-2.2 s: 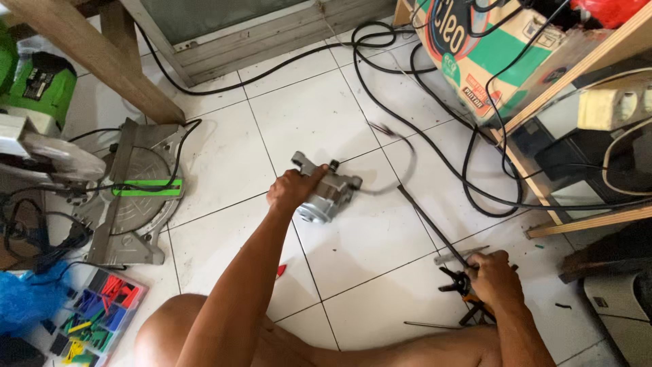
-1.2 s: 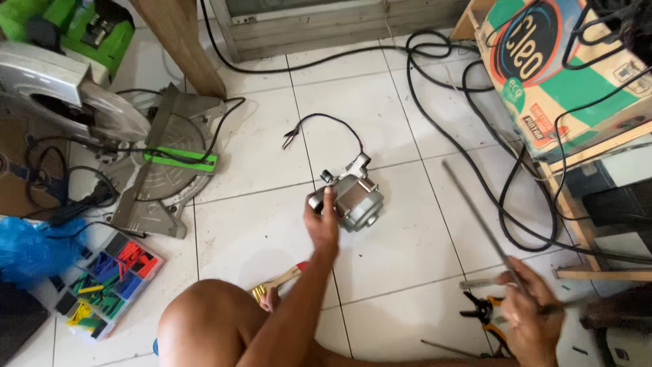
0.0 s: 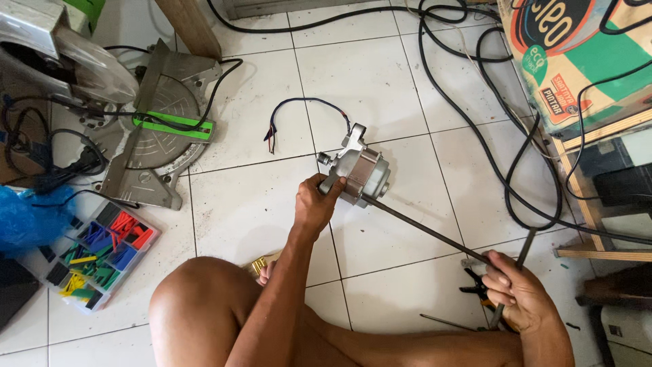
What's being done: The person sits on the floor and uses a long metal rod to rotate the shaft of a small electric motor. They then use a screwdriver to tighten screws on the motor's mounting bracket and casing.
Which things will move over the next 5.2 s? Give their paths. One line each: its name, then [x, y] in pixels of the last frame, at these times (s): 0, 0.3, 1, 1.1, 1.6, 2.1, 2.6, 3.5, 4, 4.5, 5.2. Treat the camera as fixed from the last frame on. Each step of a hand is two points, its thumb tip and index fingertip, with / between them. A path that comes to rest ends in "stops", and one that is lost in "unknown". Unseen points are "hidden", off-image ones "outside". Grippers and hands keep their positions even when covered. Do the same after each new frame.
small silver electric motor: [360, 173] [359, 173] [357, 175] [357, 175] [360, 172] [364, 165] [372, 165] [371, 166] [373, 169] [370, 163] [367, 158]
left hand: [344, 178]/[333, 194] [344, 178]/[333, 195] [340, 171]/[339, 186] [336, 170]/[326, 197] [337, 165]/[329, 193] [340, 157]/[322, 187] [377, 132]/[345, 133] [375, 141]/[367, 134] [385, 129]/[352, 141] [371, 130]/[349, 139] [363, 142]/[362, 125]
right hand: [492, 256]/[491, 262] [492, 249]/[503, 260] [504, 246]/[505, 279] [503, 244]/[501, 270] [500, 248]/[502, 263] [494, 243]/[496, 261] [496, 237]/[497, 256] [500, 241]/[508, 264] [501, 241]/[511, 264] [493, 241]/[510, 264] [489, 252]/[502, 259]

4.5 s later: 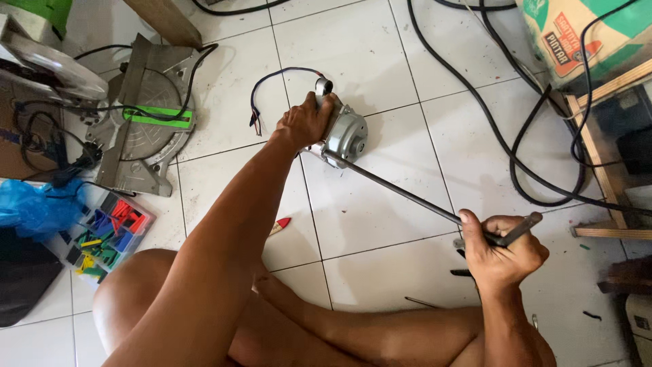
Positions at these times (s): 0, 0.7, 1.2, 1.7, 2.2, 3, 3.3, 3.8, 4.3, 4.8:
small silver electric motor: [340, 134] [341, 129] [345, 134] [349, 138] [340, 144] [336, 145] [335, 145] [339, 149] [338, 150] [333, 145]
long metal T-handle wrench: [407, 195] [402, 195] [449, 185] [430, 178] [427, 174] [435, 158] [433, 150] [435, 153] [433, 156] [434, 163]
left hand: [332, 97]/[319, 110] [333, 111]/[333, 94] [343, 107]/[344, 95] [351, 107]/[343, 100] [343, 106]/[321, 115] [328, 112]/[321, 105] [330, 111]/[320, 105] [329, 104]/[321, 101] [328, 104]/[322, 100] [338, 104]/[310, 102]
right hand: [467, 211]/[487, 236] [456, 222]/[473, 230] [504, 228]/[502, 232] [477, 216]/[478, 221] [478, 207]/[486, 214] [495, 176]/[505, 186] [492, 164]/[497, 171] [504, 144]/[510, 172] [515, 149]/[515, 170] [483, 192]/[479, 183]

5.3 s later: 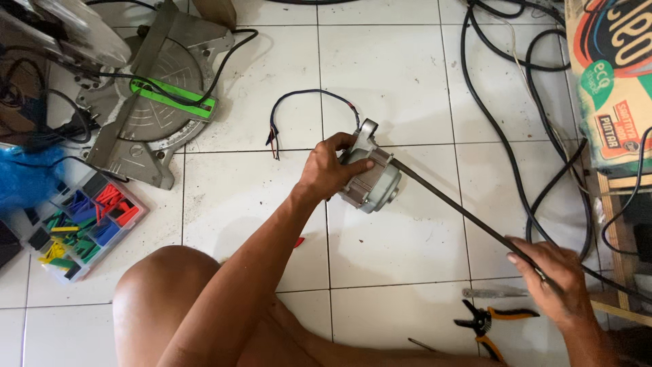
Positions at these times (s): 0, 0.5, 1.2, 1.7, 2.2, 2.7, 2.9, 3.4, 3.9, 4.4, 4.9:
small silver electric motor: [369, 177] [367, 177] [370, 173] [364, 175] [375, 177] [362, 184] [363, 184] [358, 182] [359, 183] [350, 176] [350, 181]
long metal T-handle wrench: [464, 212] [472, 213] [478, 221] [470, 218] [463, 223] [439, 235] [438, 237] [437, 229] [440, 227] [437, 220] [436, 230]
left hand: [371, 164]/[359, 146] [367, 162]/[359, 146] [379, 137]/[353, 130] [363, 135]/[353, 134] [369, 153]/[364, 143] [345, 172]/[344, 155] [346, 171]/[343, 140] [353, 177]/[345, 124] [378, 160]/[338, 127] [368, 139]/[341, 135] [374, 151]/[359, 144]
right hand: [512, 256]/[509, 239] [526, 259]/[526, 239] [502, 285]/[500, 281] [498, 280]/[490, 275] [494, 279]/[484, 278] [477, 281]/[473, 288] [476, 282]/[471, 290] [478, 272]/[462, 269] [489, 262]/[501, 283] [489, 262]/[498, 290] [473, 286]/[464, 269]

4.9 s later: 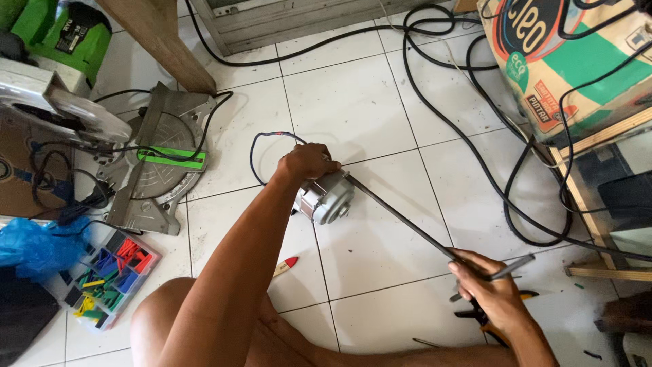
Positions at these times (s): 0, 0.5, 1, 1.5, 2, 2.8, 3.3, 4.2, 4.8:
small silver electric motor: [326, 196] [326, 196] [326, 195] [327, 193] [327, 200] [326, 205] [298, 206] [258, 200] [288, 190]
long metal T-handle wrench: [410, 224] [400, 230] [401, 230] [402, 222] [427, 226] [414, 237] [389, 240] [358, 230] [380, 237]
left hand: [340, 166]/[328, 163] [340, 167]/[321, 158] [340, 166]/[318, 159] [339, 163]/[324, 157] [336, 191]/[323, 171] [331, 198]/[324, 180] [297, 207]/[291, 185] [253, 204]/[255, 181] [277, 195]/[277, 173]
right hand: [452, 269]/[444, 256] [450, 287]/[435, 264] [447, 318]/[431, 251] [481, 276]/[456, 240] [513, 267]/[506, 261] [476, 261]/[478, 270] [445, 258]/[445, 262] [432, 236]/[434, 261] [482, 261]/[476, 281]

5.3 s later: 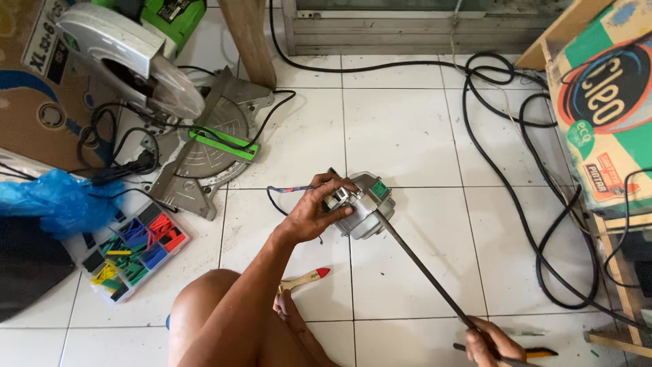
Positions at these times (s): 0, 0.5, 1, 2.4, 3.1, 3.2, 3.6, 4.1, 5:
small silver electric motor: [363, 206] [362, 205] [362, 204] [383, 217] [376, 216] [376, 216] [375, 220] [375, 231] [372, 224]
long metal T-handle wrench: [432, 278] [434, 277] [433, 274] [456, 250] [446, 260] stops
green-handled screwdriver: outside outside outside outside outside outside [496, 351] [391, 294] [308, 239]
left hand: [350, 210]/[356, 190] [351, 212]/[357, 194] [352, 214]/[358, 193] [381, 245]/[379, 228] [369, 257]/[369, 236] [368, 263]/[371, 237] [368, 285]/[362, 237] [373, 315]/[373, 283] [305, 246]/[299, 236]
right hand: [472, 333]/[465, 320] [471, 342]/[472, 307] [502, 325]/[470, 288] [446, 322]/[457, 287] outside [456, 365]/outside [458, 350]/[454, 343] [442, 286]/[441, 280] [364, 256]/[389, 208]

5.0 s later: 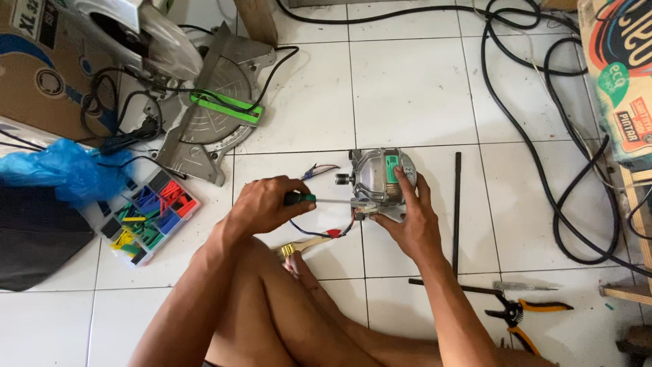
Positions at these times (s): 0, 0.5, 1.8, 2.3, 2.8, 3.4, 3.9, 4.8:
long metal T-handle wrench: [456, 216] [456, 216] [456, 217] [497, 227] [496, 228] [480, 218] [475, 207] [465, 208]
left hand: [313, 206]/[307, 197] [305, 198]/[301, 189] [310, 200]/[302, 189] [309, 202]/[303, 191] [310, 201]/[304, 193] [308, 201]/[302, 192] [312, 201]/[301, 191] [298, 188]/[296, 191]
right hand: [373, 216]/[398, 166] [366, 214]/[396, 167] [451, 274]/[459, 262] [584, 271]/[569, 269] [599, 238]/[571, 256] [574, 216]/[558, 247] [528, 195]/[533, 215] [531, 189]/[532, 207]

